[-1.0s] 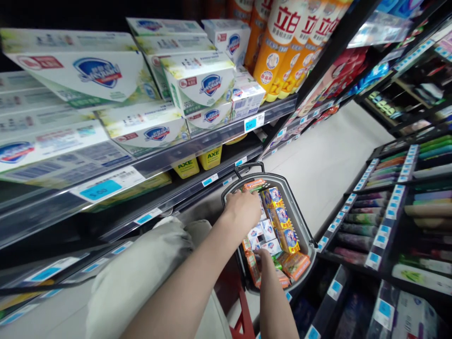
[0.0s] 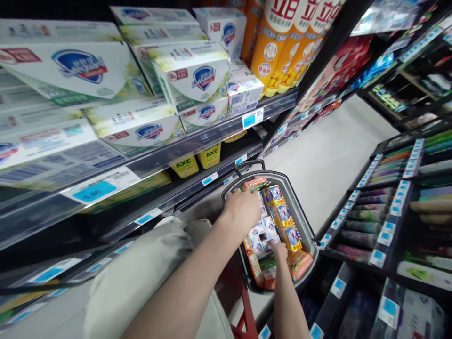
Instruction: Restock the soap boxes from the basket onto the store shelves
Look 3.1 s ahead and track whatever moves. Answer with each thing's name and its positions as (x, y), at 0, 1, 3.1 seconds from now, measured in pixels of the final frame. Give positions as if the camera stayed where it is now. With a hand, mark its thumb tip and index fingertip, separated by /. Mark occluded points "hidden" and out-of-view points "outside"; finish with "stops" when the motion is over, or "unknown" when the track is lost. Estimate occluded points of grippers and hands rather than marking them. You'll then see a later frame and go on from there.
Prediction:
left hand: (259, 209)/(252, 199) (261, 208)/(254, 197) (249, 197)/(241, 187)
right hand: (272, 242)/(282, 246) (269, 220)/(268, 213) unknown

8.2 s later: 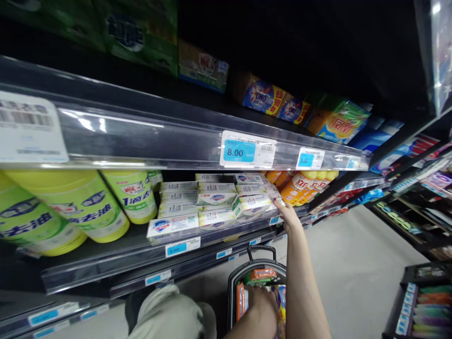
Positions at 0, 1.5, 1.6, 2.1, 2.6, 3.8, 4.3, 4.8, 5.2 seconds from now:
white and pink soap box: (275, 198) outside (296, 325) (269, 322) (269, 320) (272, 317) stops
left hand: (275, 329)/(269, 298) (264, 300)/(257, 283) (263, 298)/(256, 283) (266, 300)/(259, 284) (266, 303)/(259, 286) (266, 301)/(260, 287) stops
right hand: (274, 199)/(277, 203) outside/(302, 326) outside/(294, 318) (271, 331)/(263, 316) (270, 334)/(263, 318) (257, 326)/(274, 330) outside outside outside

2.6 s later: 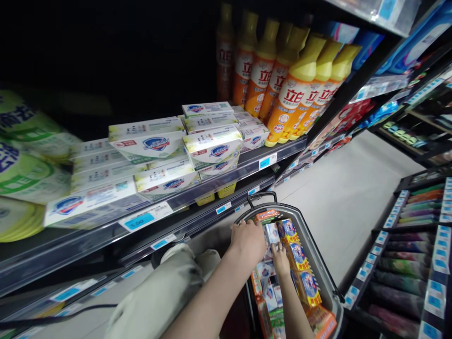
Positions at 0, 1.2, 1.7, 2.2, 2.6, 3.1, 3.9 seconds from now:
right hand: (279, 254)/(272, 244) (267, 251)/(282, 251) (276, 275)/(288, 268) (283, 282)/(288, 269) (276, 281)/(276, 260) (270, 268)/(264, 263) (287, 294)/(294, 298)

